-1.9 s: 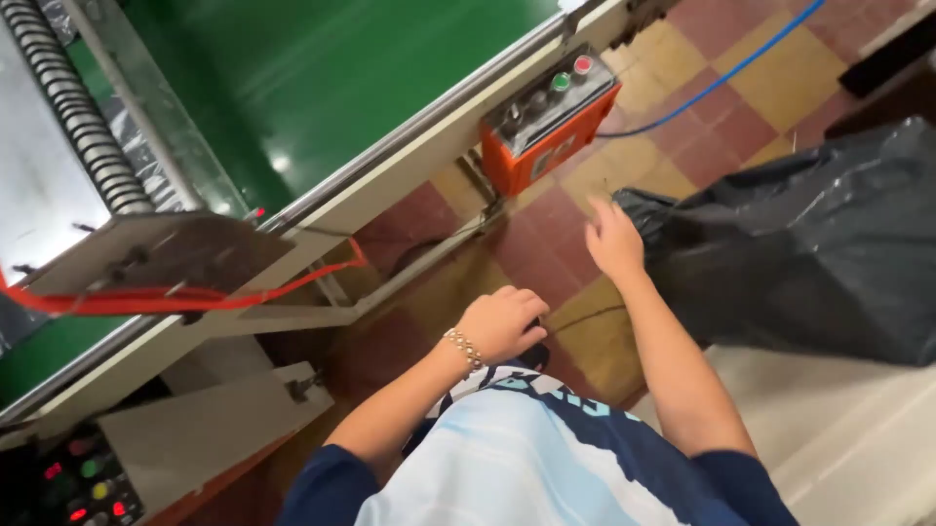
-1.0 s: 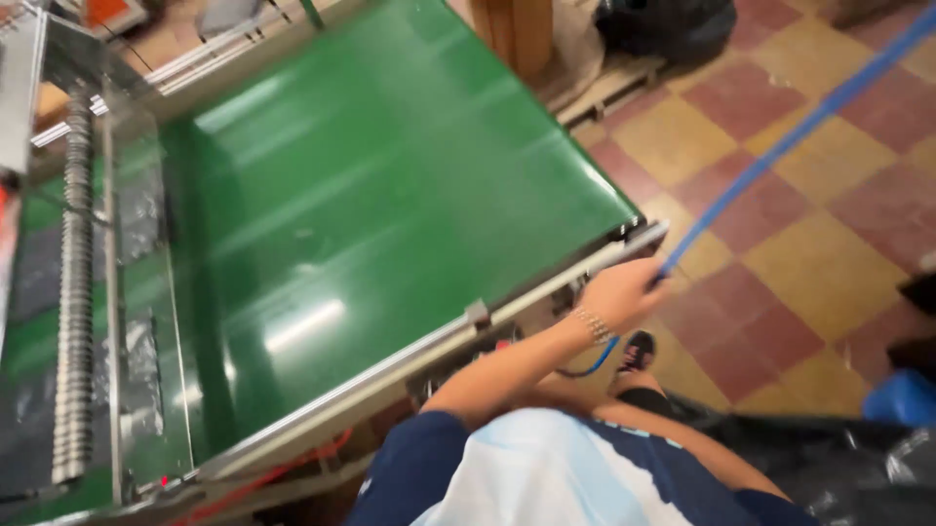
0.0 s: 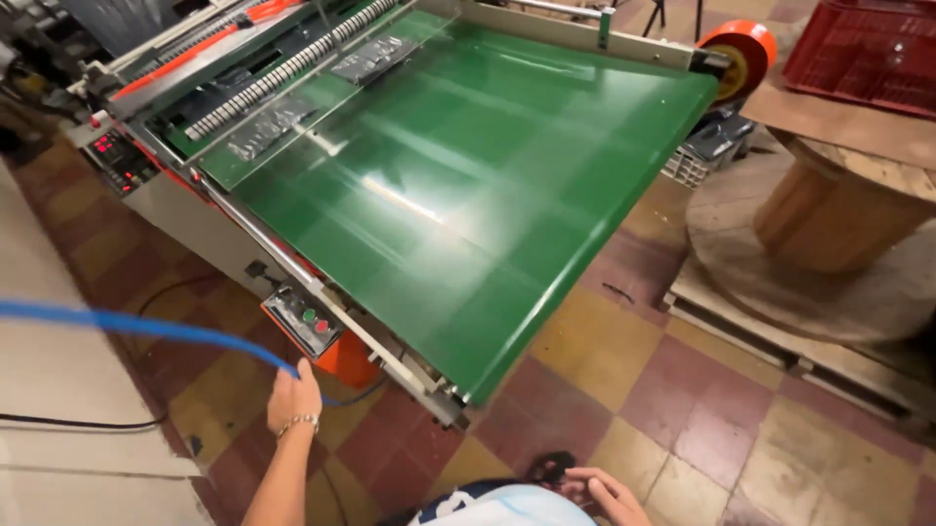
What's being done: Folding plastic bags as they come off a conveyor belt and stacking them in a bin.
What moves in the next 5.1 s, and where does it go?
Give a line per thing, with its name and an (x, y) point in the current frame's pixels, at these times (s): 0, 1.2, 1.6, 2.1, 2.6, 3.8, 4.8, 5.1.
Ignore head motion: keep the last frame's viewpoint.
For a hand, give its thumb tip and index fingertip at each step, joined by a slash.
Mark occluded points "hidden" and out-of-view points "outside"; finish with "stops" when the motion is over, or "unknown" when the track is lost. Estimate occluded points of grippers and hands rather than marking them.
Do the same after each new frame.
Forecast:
blue cord: (183, 333) (269, 414) stops
black plastic bag: (263, 129) (263, 129) (263, 129) (263, 129) (263, 129) (263, 129) (453, 242) (454, 237)
left hand: (300, 359)/(294, 376) (628, 253)/(618, 265) (630, 262)/(626, 270) (577, 277)/(571, 286) (529, 257)/(526, 260) (541, 264)/(532, 267) (523, 341)/(505, 307) (507, 336)/(508, 331)
right hand: (590, 480)/(568, 474) (651, 235)/(642, 245) (638, 208)/(634, 219) (591, 198)/(587, 204) (577, 205)/(575, 209) (544, 205)/(540, 205) (584, 266)/(543, 242) (569, 256)/(549, 253)

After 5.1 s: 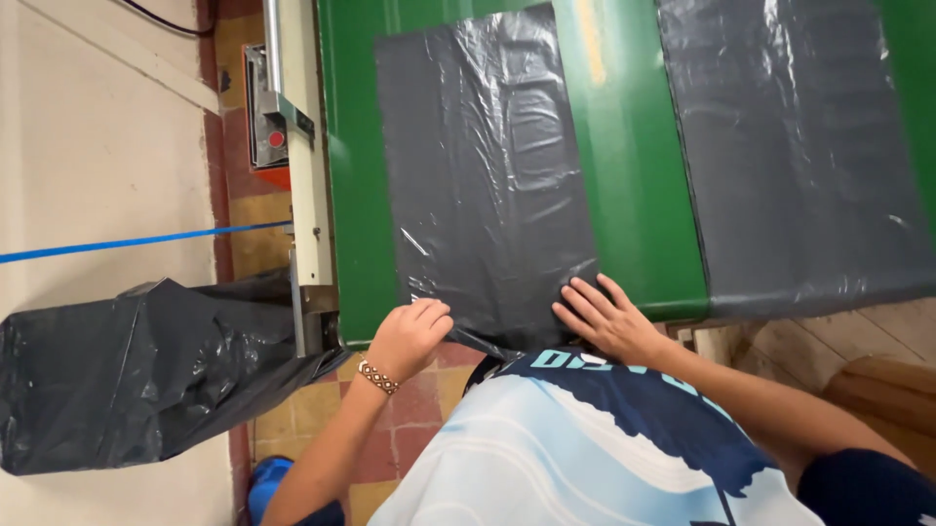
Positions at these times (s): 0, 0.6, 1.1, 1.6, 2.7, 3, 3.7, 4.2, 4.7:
black plastic bag: (490, 175) (476, 117) (478, 128) (477, 143) (476, 141) (511, 181) (524, 178) stops
black plastic bag: (793, 153) (793, 153) (793, 153) (793, 153) (793, 153) (793, 153) (793, 153) (750, 171) (774, 167)
left hand: (441, 327)/(447, 323) (350, 42)/(362, 65) (395, 87)/(375, 67) (338, 86)/(404, 122) (418, 195)/(406, 198) (489, 237)/(477, 238) (476, 169)/(465, 172) (763, 223)/(775, 172) (790, 219)/(791, 196)
right hand: (575, 325)/(555, 307) (539, 55)/(547, 62) (531, 62)/(539, 15) (550, 112)/(542, 99) (460, 190)/(445, 137) (479, 260)/(466, 242) (573, 208)/(551, 204) (773, 314)/(744, 295) (897, 258)/(858, 237)

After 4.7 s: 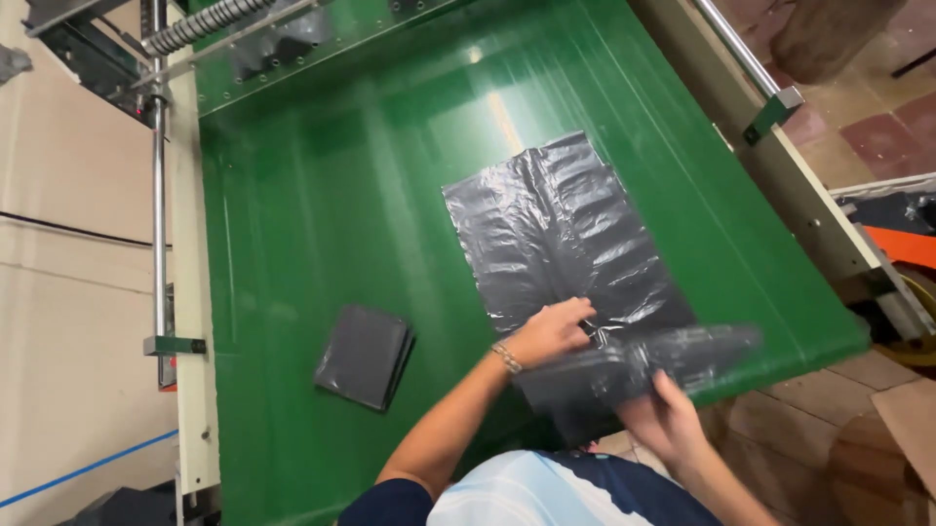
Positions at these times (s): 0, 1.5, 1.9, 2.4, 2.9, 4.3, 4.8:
black plastic bag: (585, 285) (539, 223) (545, 229) (543, 221) (551, 259) (555, 265) (557, 277)
left hand: (588, 338)/(595, 313) (453, 208)/(441, 208) (537, 239)/(520, 219) (502, 219)/(505, 212) (453, 232)/(464, 232) (515, 258)/(509, 245) (527, 312)/(486, 267)
right hand: (655, 371)/(626, 354) (577, 166)/(601, 140) (573, 169)/(596, 147) (562, 156)/(567, 137) (608, 193)/(602, 182) (586, 230)/(578, 216) (560, 254)/(575, 206)

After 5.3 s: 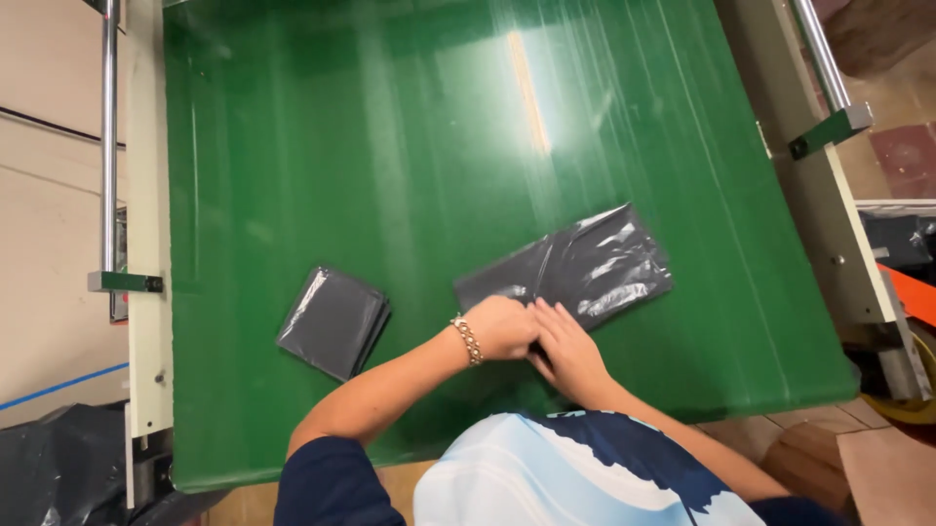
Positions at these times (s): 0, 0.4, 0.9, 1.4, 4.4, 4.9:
black plastic bag: (567, 275) (580, 282) (603, 273) (569, 295) hidden hidden
left hand: (527, 340)/(531, 330) (542, 243)/(553, 287) (571, 244)/(553, 237) (533, 312)/(525, 300) (137, 311)/(103, 302) (154, 301)/(121, 293)
right hand: (529, 354)/(527, 321) (569, 350)/(550, 329) (621, 301)/(614, 288) (585, 314)/(606, 276) (527, 403)/(542, 391) (505, 379)/(513, 368)

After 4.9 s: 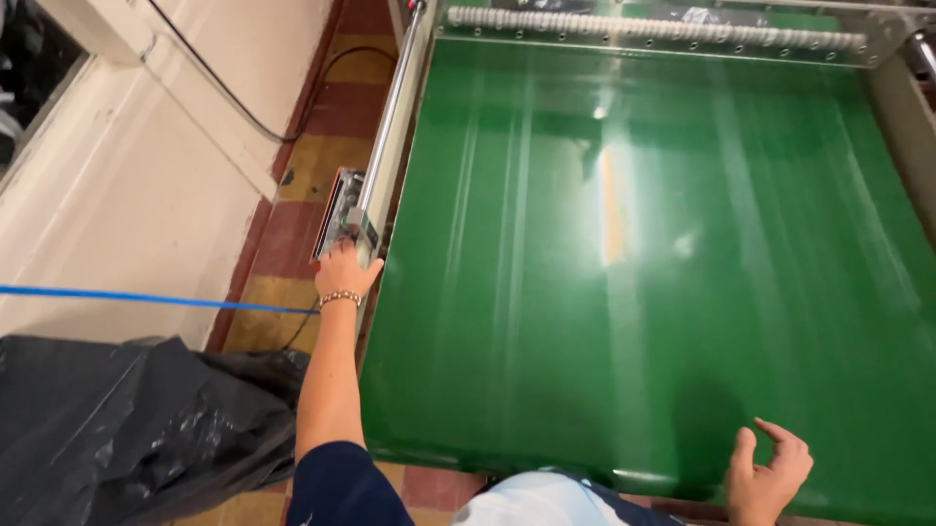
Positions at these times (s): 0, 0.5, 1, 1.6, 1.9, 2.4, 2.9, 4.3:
black plastic bag: hidden outside outside outside (520, 309) (532, 354) (517, 361) (528, 354)
left hand: (381, 260)/(348, 244) (381, 254)/(350, 244) (408, 259)/(378, 244) (535, 319)/(531, 286) (533, 379)/(541, 360) (557, 450)/(548, 430) (549, 399)/(541, 400) (516, 470)/(507, 443)
right hand: (748, 432)/(760, 424) (769, 449)/(777, 440) (752, 427)/(758, 417) (635, 357)/(648, 337) (595, 383)/(614, 368) (612, 458)/(625, 430) (590, 457)/(620, 408) (587, 467)/(613, 444)

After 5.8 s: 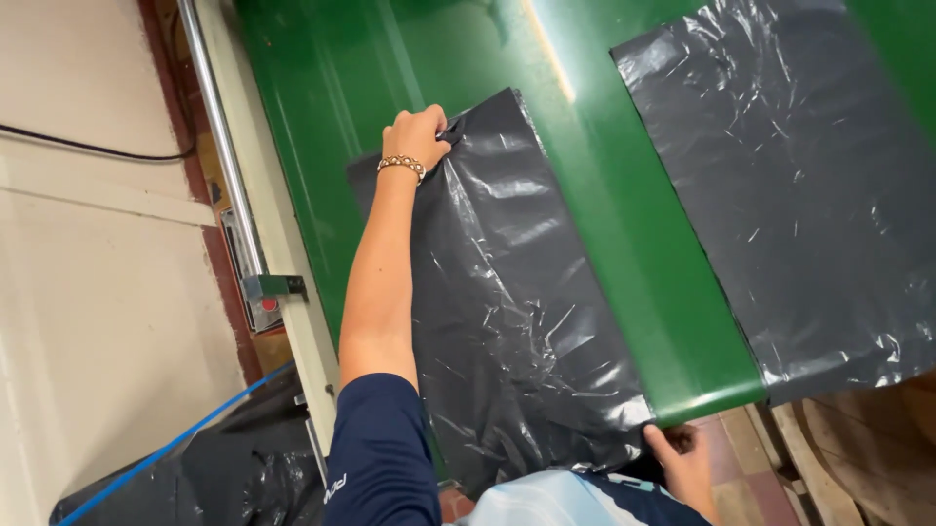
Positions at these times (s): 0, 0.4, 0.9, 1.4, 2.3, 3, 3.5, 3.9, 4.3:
black plastic bag: (497, 300) (504, 293) (507, 290) (448, 238) (459, 198) (458, 204) (459, 209) (463, 228) (461, 247)
left hand: (443, 145)/(439, 134) (508, 207)/(479, 153) (529, 292)/(515, 235) (317, 255)/(393, 256) (461, 231)/(420, 194) (342, 227)/(376, 226) (387, 262)/(363, 232) (382, 258)/(376, 241) (349, 257)/(339, 241)
right hand: (650, 429)/(666, 428) (651, 421)/(639, 408) (604, 441)/(600, 428) (534, 200)/(526, 209) (504, 140)/(506, 95) (556, 222)/(537, 218) (491, 131)/(473, 99) (497, 160)/(494, 153) (509, 246)/(519, 243)

